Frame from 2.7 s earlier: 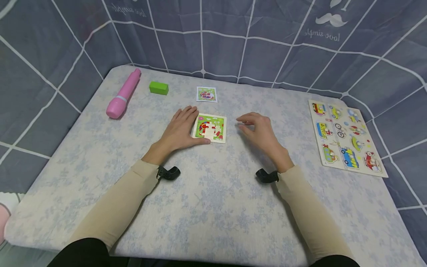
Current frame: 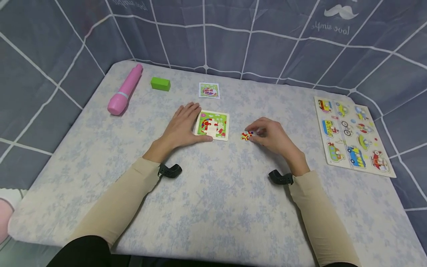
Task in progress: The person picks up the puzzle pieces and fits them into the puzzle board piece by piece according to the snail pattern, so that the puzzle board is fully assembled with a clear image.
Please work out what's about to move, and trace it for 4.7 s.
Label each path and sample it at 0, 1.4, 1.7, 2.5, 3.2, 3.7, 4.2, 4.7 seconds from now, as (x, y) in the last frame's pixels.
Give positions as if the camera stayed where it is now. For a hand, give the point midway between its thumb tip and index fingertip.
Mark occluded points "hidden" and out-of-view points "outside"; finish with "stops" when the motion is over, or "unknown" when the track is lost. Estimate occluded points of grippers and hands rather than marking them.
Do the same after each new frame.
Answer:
red and yellow puzzle piece with white back: (247, 136) (218, 120) (213, 121) stops
right hand: (247, 135) (217, 115) (214, 118) (211, 121) (212, 123) (208, 121) (210, 123) (241, 124)

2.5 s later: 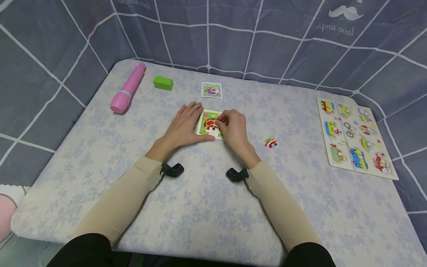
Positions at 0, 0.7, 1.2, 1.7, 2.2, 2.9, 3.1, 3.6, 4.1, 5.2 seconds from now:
red, white and green striped puzzle piece: (270, 143) (270, 143) (270, 143) (270, 143) (271, 143) (272, 142) (269, 141) (268, 139) (235, 128) (214, 129)
right hand: (214, 121) (214, 122) (211, 121) (213, 123) (244, 124) (267, 141) (265, 140) (265, 139) (232, 126) (210, 129)

